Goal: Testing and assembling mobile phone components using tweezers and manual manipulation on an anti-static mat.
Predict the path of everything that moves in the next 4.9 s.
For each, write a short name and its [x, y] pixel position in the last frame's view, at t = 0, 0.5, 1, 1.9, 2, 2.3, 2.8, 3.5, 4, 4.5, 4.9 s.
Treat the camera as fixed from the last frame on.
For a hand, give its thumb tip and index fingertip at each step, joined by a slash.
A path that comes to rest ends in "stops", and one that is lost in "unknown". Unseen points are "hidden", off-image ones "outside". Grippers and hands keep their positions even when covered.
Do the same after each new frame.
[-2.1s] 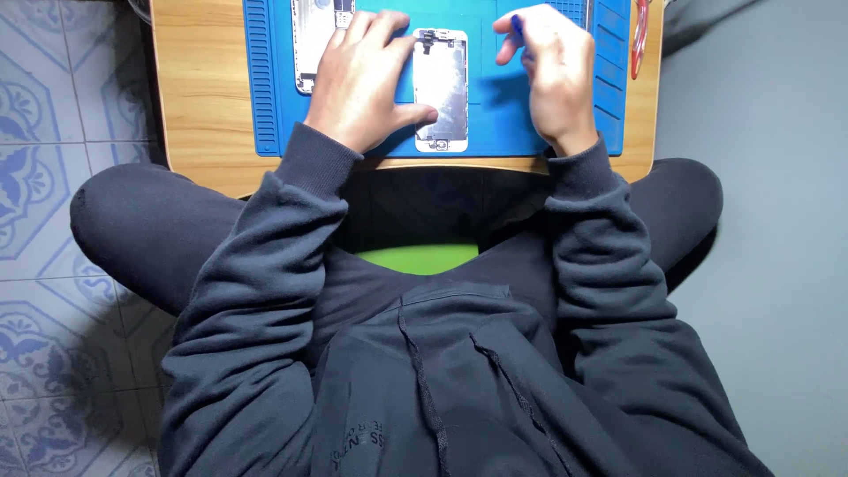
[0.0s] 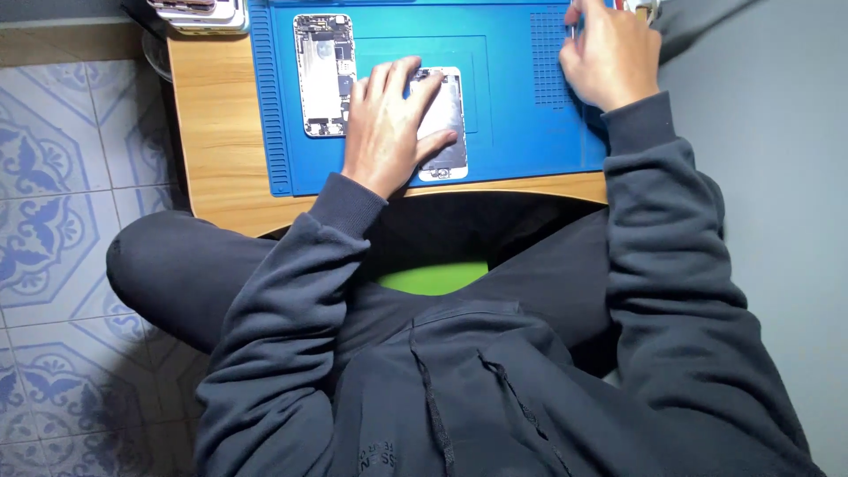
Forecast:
curved metal tweezers: [574, 29] [549, 41] [535, 36] hidden hidden hidden hidden [555, 2] [512, 61] [503, 69] [532, 59]
tiny metal bracket: hidden hidden hidden hidden hidden hidden hidden [488, 31] [450, 102] [445, 102] [446, 93]
left hand: [454, 131]/[434, 72] [450, 130]/[436, 77] [449, 125]/[436, 81] [447, 126]/[436, 80] [448, 127]/[437, 79] [448, 129]/[437, 78] [446, 133]/[439, 80] [442, 104]/[432, 76] [448, 104]/[446, 97] [444, 103]/[444, 95] [447, 94]/[440, 92]
right hand: [574, 36]/[576, 20] [567, 21]/[546, 15] [543, 20]/[550, 36] unknown

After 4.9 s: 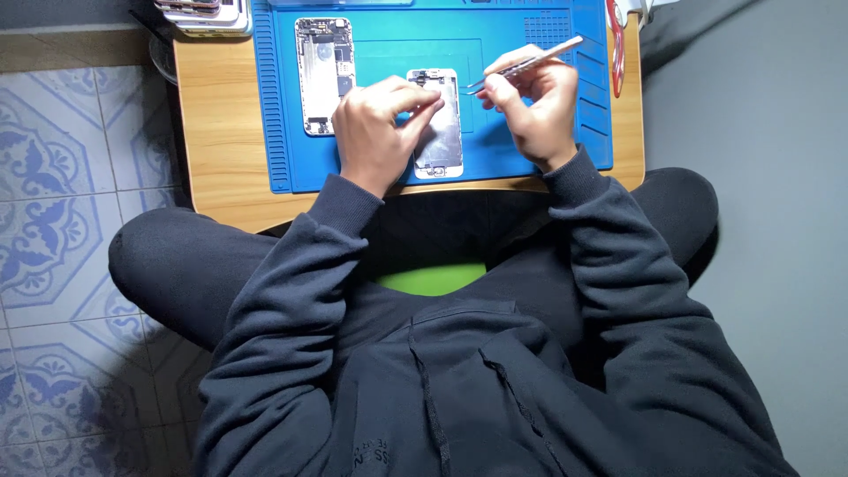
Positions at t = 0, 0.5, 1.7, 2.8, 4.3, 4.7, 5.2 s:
curved metal tweezers: [525, 64] [526, 84] [519, 88] [516, 90] [516, 94] [512, 106] [508, 116]
right hand: [489, 76]/[488, 75] [498, 72]/[500, 70] [487, 85]/[487, 74] [485, 85]/[483, 79] [484, 89]/[484, 83] [477, 100]/[481, 95] [470, 110]/[472, 104]

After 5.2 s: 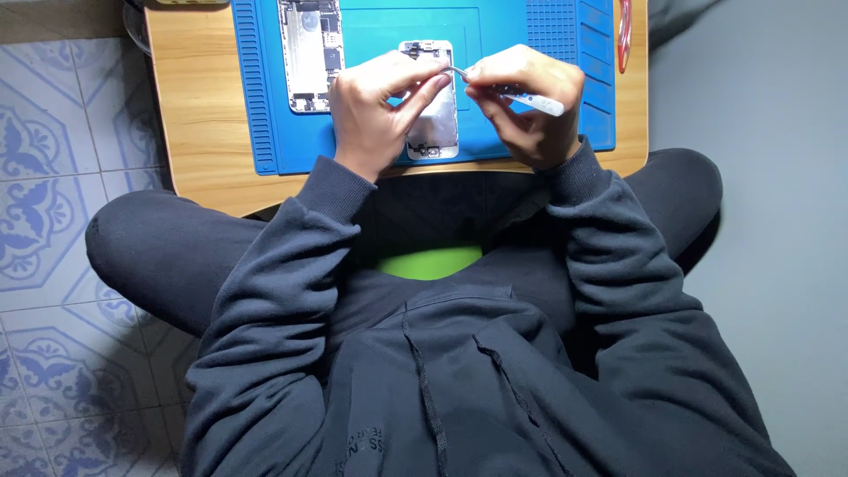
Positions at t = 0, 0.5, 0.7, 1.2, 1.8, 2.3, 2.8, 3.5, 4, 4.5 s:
curved metal tweezers: [507, 91] [508, 94] [509, 91] [510, 83] [514, 78] [513, 77] [504, 18] [488, 26] stops
tiny metal bracket: [448, 70] [448, 71] [448, 71] [450, 68] [450, 64] [448, 68] [448, 32] [437, 42] stops
left hand: [447, 79]/[446, 65] [449, 79]/[445, 68] [448, 78]/[445, 66] [447, 75]/[447, 65] [448, 75]/[449, 60] [444, 73]/[445, 68] [437, 72]/[425, 41] stops
right hand: [467, 86]/[469, 78] [466, 89]/[468, 84] [468, 85]/[470, 81] [468, 78]/[471, 75] [471, 72]/[475, 73] [474, 73]/[480, 67] [477, 11]/[470, 27] [458, 22]/[455, 37] stops

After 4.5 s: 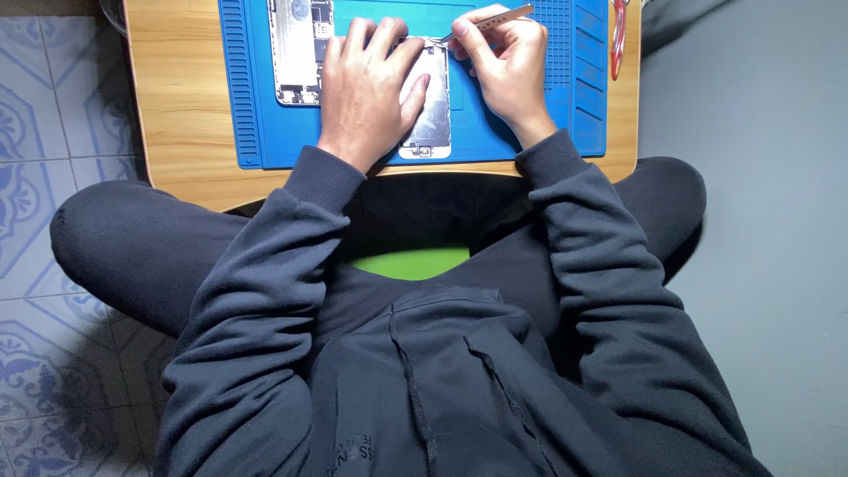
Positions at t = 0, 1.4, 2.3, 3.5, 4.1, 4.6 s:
right hand: [456, 20]/[453, 32] [455, 21]/[450, 33] [456, 20]/[450, 35] [452, 29]/[451, 31] [472, 18]/[470, 15] outside/[593, 13]

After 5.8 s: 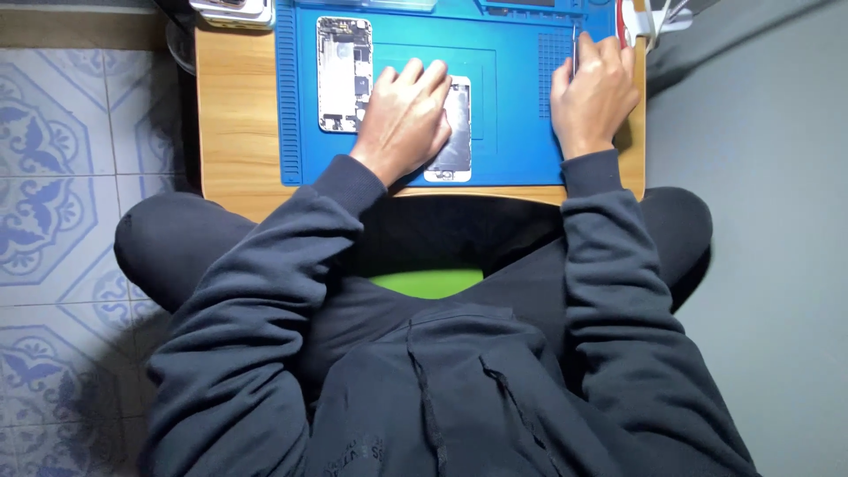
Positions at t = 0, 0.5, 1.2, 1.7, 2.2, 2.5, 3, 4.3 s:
curved metal tweezers: [575, 50] [571, 71] stops
blue precision screwdriver: hidden hidden [508, 6] [493, 42] [490, 37] [476, 50] [475, 51] [464, 53]

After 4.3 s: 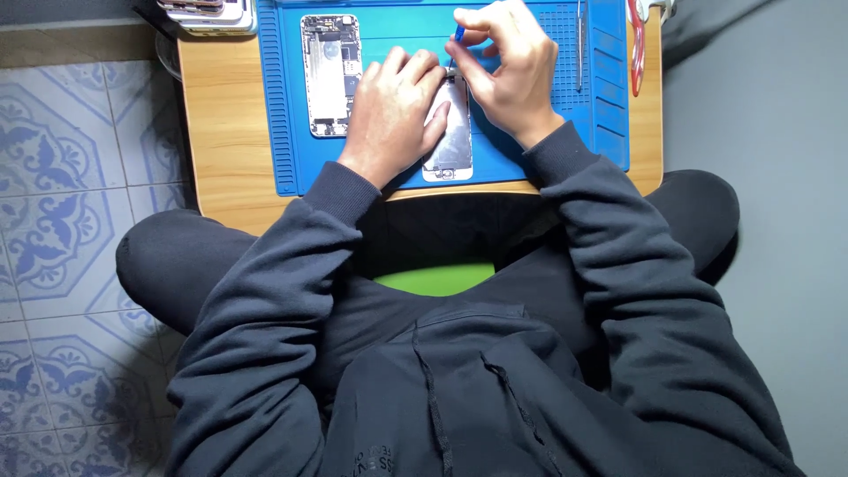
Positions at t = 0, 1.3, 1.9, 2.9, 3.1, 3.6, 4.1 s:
right hand: [449, 38]/[459, 22] [452, 31]/[462, 31] [453, 36]/[452, 25] [448, 39]/[459, 43] [450, 40]/[459, 33] [449, 43]/[464, 45] [449, 45]/[461, 47]

